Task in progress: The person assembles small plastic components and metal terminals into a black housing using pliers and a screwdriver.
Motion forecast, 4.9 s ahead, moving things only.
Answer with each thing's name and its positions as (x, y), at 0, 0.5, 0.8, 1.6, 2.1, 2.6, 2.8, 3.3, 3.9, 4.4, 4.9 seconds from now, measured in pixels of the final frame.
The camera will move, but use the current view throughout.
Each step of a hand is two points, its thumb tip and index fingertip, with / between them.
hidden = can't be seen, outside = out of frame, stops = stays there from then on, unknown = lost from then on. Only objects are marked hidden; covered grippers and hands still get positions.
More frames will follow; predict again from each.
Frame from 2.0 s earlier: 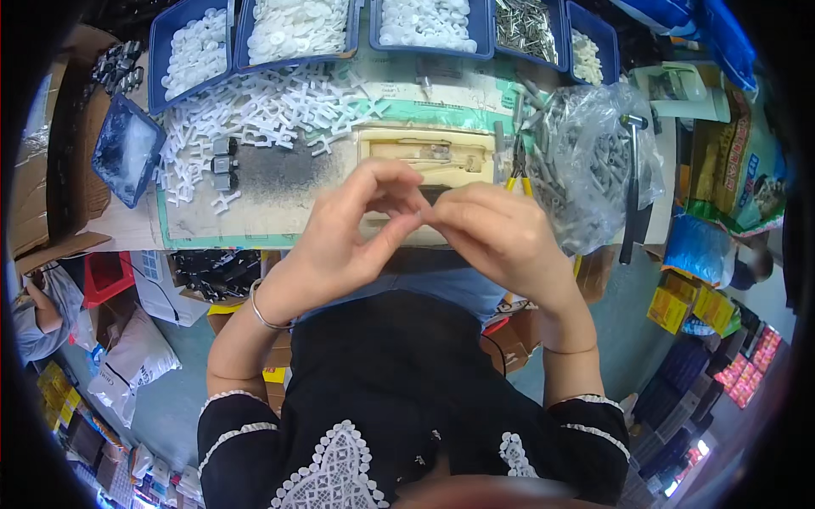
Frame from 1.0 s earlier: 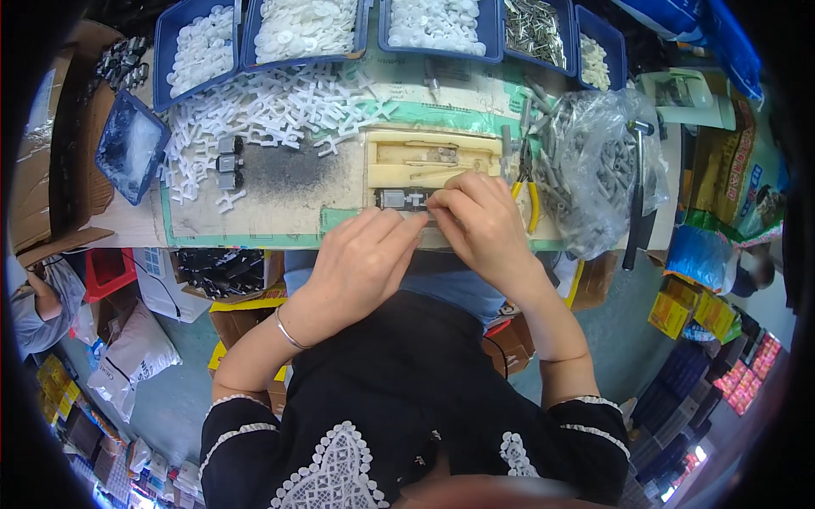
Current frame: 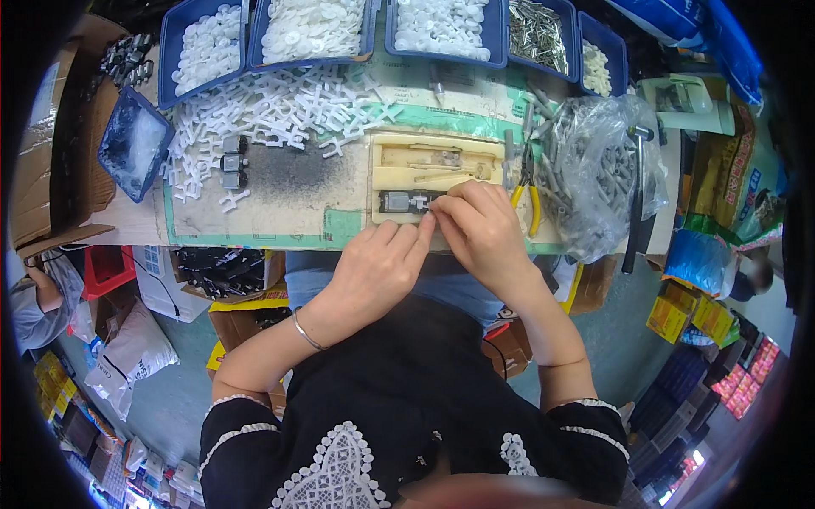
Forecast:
small translucent white gear: hidden hidden hidden hidden hidden hidden hidden (414, 90) (454, 136) (450, 132) (447, 133)
thin metal axle pin: hidden hidden hidden hidden hidden hidden hidden (462, 101) (462, 148) (457, 148) (454, 152)
left hand: (409, 257)/(426, 218) (412, 258)/(426, 218) (417, 254)/(427, 216) (403, 260)/(428, 226) (340, 151)/(356, 119) (296, 36)/(284, 28) (300, 36)/(287, 34) (413, 98)/(408, 96) (433, 137)/(437, 132) (425, 134)/(431, 131) unknown
right hand: (441, 218)/(443, 208) (444, 219)/(440, 207) (446, 221)/(443, 209) (447, 228)/(440, 210) (548, 40)/(548, 29) (543, 34)/(543, 32) (548, 33)/(546, 29) (476, 119)/(489, 112) (464, 170)/(486, 174) (461, 166)/(484, 177) (457, 170)/(477, 181)

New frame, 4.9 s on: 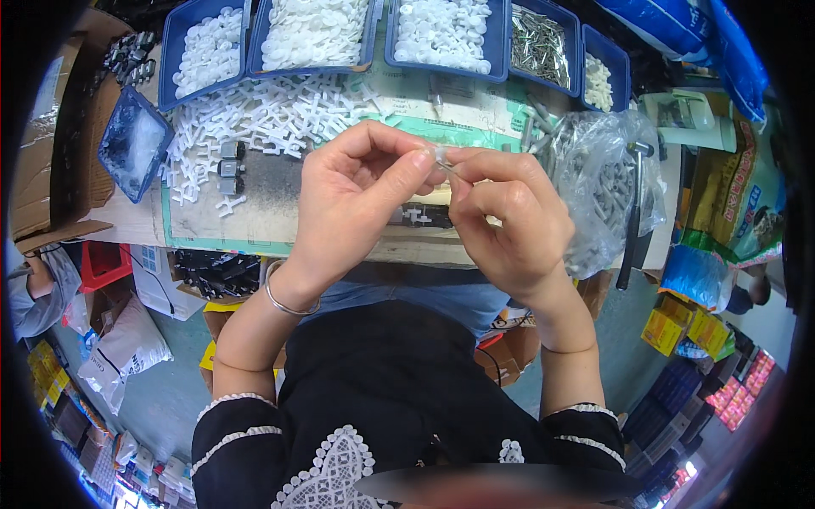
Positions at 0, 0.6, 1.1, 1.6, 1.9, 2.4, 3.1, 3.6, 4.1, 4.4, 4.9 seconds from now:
small translucent white gear: (440, 155) (437, 157) (438, 167) (445, 185) (437, 211) (429, 233) (458, 125) stops
thin metal axle pin: (450, 169) (446, 170) (447, 179) (440, 181) (437, 210) (432, 235) hidden hidden hidden hidden hidden
right hand: (453, 186)/(472, 200) (452, 191)/(468, 203) (454, 201)/(471, 217) (452, 212)/(470, 215) (458, 217)/(464, 205) (444, 244)/(447, 238) (477, 127)/(478, 126) (539, 36)/(543, 33) (533, 32)/(535, 31) (541, 24)/(542, 23) (543, 36)/(544, 26)

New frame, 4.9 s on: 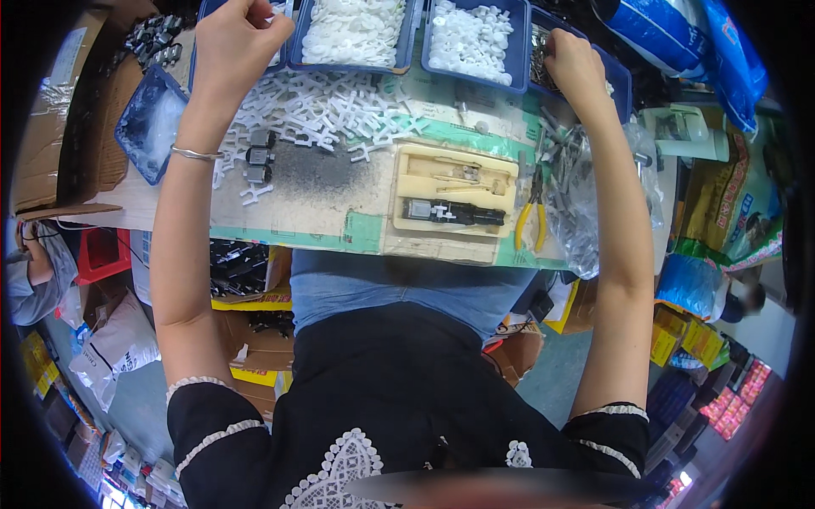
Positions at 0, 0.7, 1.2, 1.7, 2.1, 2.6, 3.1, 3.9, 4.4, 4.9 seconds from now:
larger white plastic gear: (276, 18) (433, 102) (453, 170) (452, 175) (458, 181) (461, 187) (460, 191) (458, 195) (463, 204) (455, 209)
thin metal axle pin: hidden (494, 126) (469, 180) (469, 181) (479, 183) (480, 187) (480, 198) (469, 199) (468, 199) (459, 215)
left hand: (278, 15)/(262, 18) (424, 112)/(421, 94) (445, 197)/(445, 157) (443, 199)/(446, 162) (450, 206)/(454, 170) (453, 209)/(456, 173) (451, 213)/(456, 178) (457, 213)/(460, 174) (457, 220)/(467, 192) (450, 223)/(461, 200)
right hand: (554, 55)/(556, 45) (508, 133)/(514, 115) (463, 198)/(501, 195) (465, 200)/(498, 209) (474, 197)/(507, 210) (479, 201)/(509, 218) (478, 210)/(511, 225) (472, 212)/(499, 219) (470, 217)/(491, 217) (472, 224)/(472, 206)

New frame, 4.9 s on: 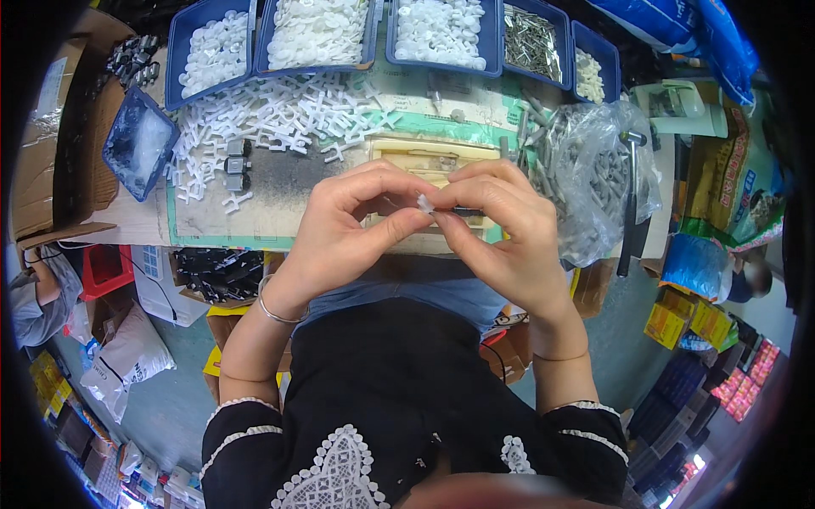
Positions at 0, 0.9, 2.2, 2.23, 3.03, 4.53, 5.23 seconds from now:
larger white plastic gear: (425, 204) (421, 204) (432, 214) (433, 215) (435, 237) (447, 201) (438, 207)
thin metal axle pin: (429, 210) (422, 207) (434, 216) (435, 218) (436, 239) (447, 202) hidden
left hand: (421, 218)/(432, 193) (419, 217)/(430, 198) (426, 229)/(441, 206) (427, 230)/(441, 207) (428, 248)/(439, 228) (411, 228)/(415, 191) (422, 245)/(436, 222)
right hand: (445, 217)/(440, 200) (441, 219)/(438, 203) (448, 228)/(455, 219) (449, 228)/(455, 220) (449, 247)/(454, 234) (455, 212)/(459, 206) (461, 208)/(456, 199)

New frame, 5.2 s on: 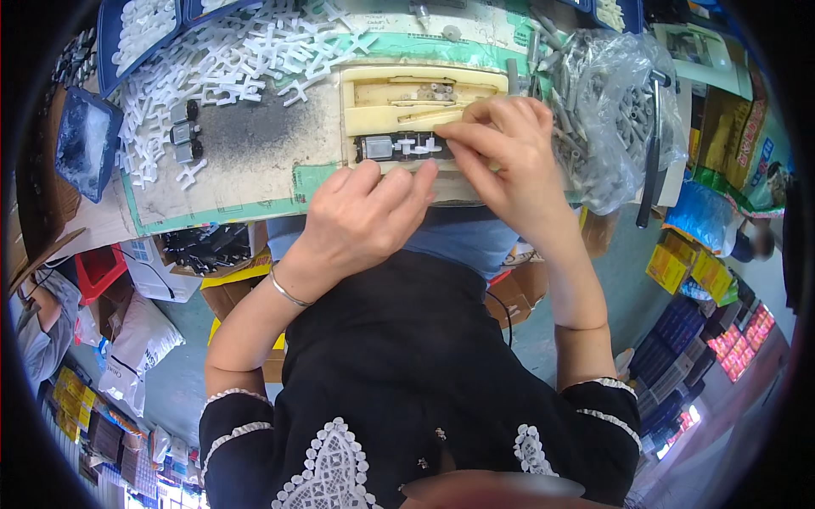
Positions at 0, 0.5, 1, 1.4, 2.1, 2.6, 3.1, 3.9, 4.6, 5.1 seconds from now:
gray plastic shaft: hidden hidden hidden hidden hidden (443, 48) (418, 89) (477, 153) (453, 148) (455, 147)
small white plastic sleeve: hidden hidden hidden hidden hidden (235, 84) (359, 85) (440, 144) (432, 146) (433, 146)
left hand: (415, 191)/(431, 164) (371, 175)/(391, 137) (301, 105)/(300, 98) (227, 103)/(226, 85) (97, 136)/(99, 127) (212, 96)/(216, 74) (336, 96)/(339, 70) (423, 157)/(422, 124) (401, 172)/(420, 149) (358, 103)/(361, 53)
right hand: (460, 146)/(454, 134) (488, 108)/(488, 89) (518, 63)/(517, 45) (514, 37)/(524, 14) (527, 40)/(529, 35) (457, 79)/(460, 38) (448, 139)/(455, 75) (491, 191)/(508, 154) (468, 178)/(474, 154) (510, 160)/(528, 135)

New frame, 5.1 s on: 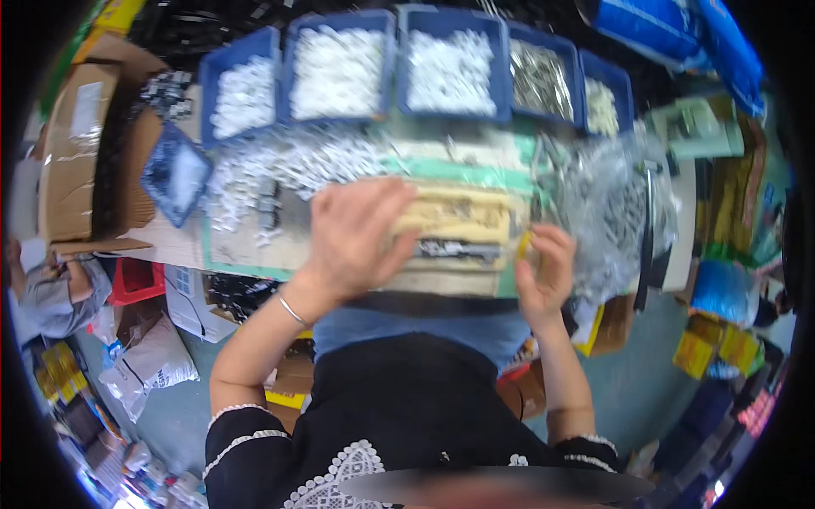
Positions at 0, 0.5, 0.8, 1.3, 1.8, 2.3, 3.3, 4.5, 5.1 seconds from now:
black plastic housing cover: hidden outside outside (344, 29) (457, 253) (456, 258) (463, 251) (457, 250) (443, 242)
hammer with black handle and yellow-tipped head: (648, 220) (648, 220) (648, 220) (648, 220) (648, 220) (648, 220) (664, 289) (558, 269) (492, 246)
left hand: (400, 217)/(403, 183) (304, 3)/(282, 0) outside (323, 61)/(327, 27) (421, 271)/(435, 236) (426, 273)/(437, 255) (435, 261)/(441, 247) (437, 263)/(444, 246) (444, 301)/(441, 303)
right hand: (512, 263)/(525, 242) (522, 243)/(529, 235) (518, 233)/(523, 223) (464, 168)/(465, 136) (454, 275)/(459, 231) (610, 230)/(625, 210) (666, 261)/(669, 226) (544, 273)/(541, 249) (466, 260)/(470, 241)

